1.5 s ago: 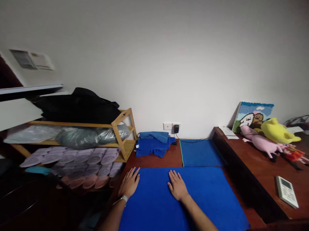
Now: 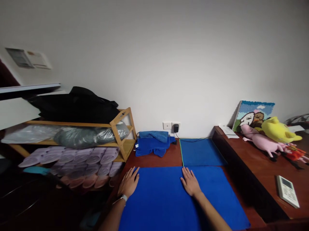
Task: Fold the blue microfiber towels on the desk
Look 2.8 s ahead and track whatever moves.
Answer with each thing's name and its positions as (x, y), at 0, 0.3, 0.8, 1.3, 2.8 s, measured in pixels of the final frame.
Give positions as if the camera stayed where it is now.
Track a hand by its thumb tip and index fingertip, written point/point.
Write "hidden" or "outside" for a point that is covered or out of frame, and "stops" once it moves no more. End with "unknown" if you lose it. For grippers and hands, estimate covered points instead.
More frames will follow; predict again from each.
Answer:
left hand: (137, 174)/(139, 167) (138, 174)/(139, 167) (138, 186)/(140, 177) (138, 209)/(140, 194) unknown
right hand: (181, 178)/(181, 168) (214, 175)/(215, 168) (179, 192)/(181, 178) (181, 204)/(184, 188) (222, 170)/(218, 167)

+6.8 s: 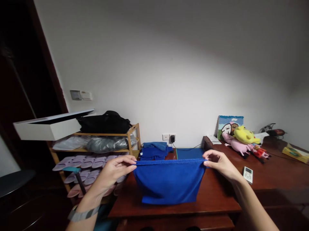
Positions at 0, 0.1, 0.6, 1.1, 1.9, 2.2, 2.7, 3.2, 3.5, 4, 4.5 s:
blue microfiber towel with white tag: (169, 182) (171, 186) (173, 184) (175, 185) (167, 183) (160, 186) stops
left hand: (136, 166)/(133, 165) (138, 165)/(133, 164) (146, 160)/(144, 160) (152, 165)/(154, 167) (150, 191)/(151, 193) (137, 205)/(139, 205) (129, 209)/(133, 208) (130, 210)/(132, 211) (138, 196)/(141, 195) (174, 177)/(173, 171) (149, 176)/(146, 171)
right hand: (203, 163)/(203, 159) (204, 162)/(202, 157) (201, 158)/(200, 157) (208, 160)/(206, 159) (164, 153)/(161, 152) (166, 187)/(164, 182) (175, 203)/(177, 193) (174, 174)/(175, 168) stops

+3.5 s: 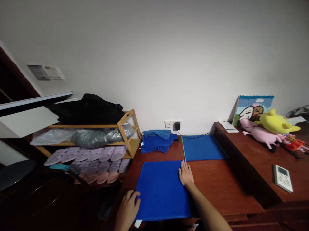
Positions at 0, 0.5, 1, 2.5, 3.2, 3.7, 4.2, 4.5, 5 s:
left hand: (138, 197)/(142, 195) (179, 170)/(178, 163) (150, 169)/(147, 162) (152, 168)/(149, 161) (160, 168)/(158, 159) (174, 173)/(172, 164) (152, 177)/(148, 168) (153, 177)/(148, 167) (171, 178)/(169, 168)

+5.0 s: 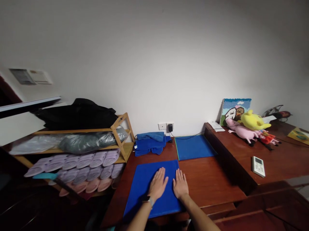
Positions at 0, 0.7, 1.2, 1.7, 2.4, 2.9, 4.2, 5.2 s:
left hand: (165, 178)/(163, 169) (141, 189)/(137, 179) (150, 187)/(148, 176) (169, 190)/(168, 179) (143, 199)/(140, 186) (154, 197)/(153, 183) (147, 205)/(146, 190) (143, 190)/(139, 180)
right hand: (174, 180)/(176, 171) (173, 180)/(176, 171) (174, 183)/(176, 174) (174, 186)/(175, 176) (174, 195)/(176, 184) (175, 197)/(177, 185) (174, 185)/(177, 175) (174, 187)/(177, 177)

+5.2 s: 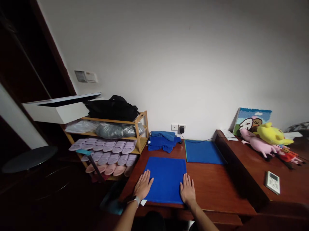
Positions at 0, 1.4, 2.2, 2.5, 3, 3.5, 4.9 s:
left hand: (153, 179)/(151, 170) (158, 169)/(155, 162) (154, 169)/(151, 162) (165, 165)/(163, 157) (170, 164)/(168, 158) (157, 162)/(153, 157) (156, 164)/(153, 157)
right hand: (181, 183)/(184, 175) (181, 174)/(183, 167) (181, 165)/(183, 160) (181, 165)/(183, 160) (181, 165)/(184, 160) (181, 165)/(184, 160) (181, 168)/(184, 163)

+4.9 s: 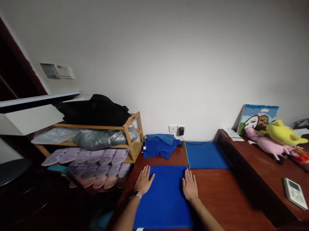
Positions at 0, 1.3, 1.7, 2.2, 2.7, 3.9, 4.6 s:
left hand: (154, 174)/(150, 166) (153, 189)/(149, 179) (152, 187)/(148, 178) (187, 201)/(186, 186) (150, 206)/(147, 191) (158, 223)/(156, 204) (156, 222)/(152, 204)
right hand: (183, 178)/(186, 170) (184, 184)/(187, 175) (184, 196)/(187, 185) (184, 198)/(185, 186) (184, 197)/(187, 185) (185, 221)/(187, 204) (186, 229)/(187, 211)

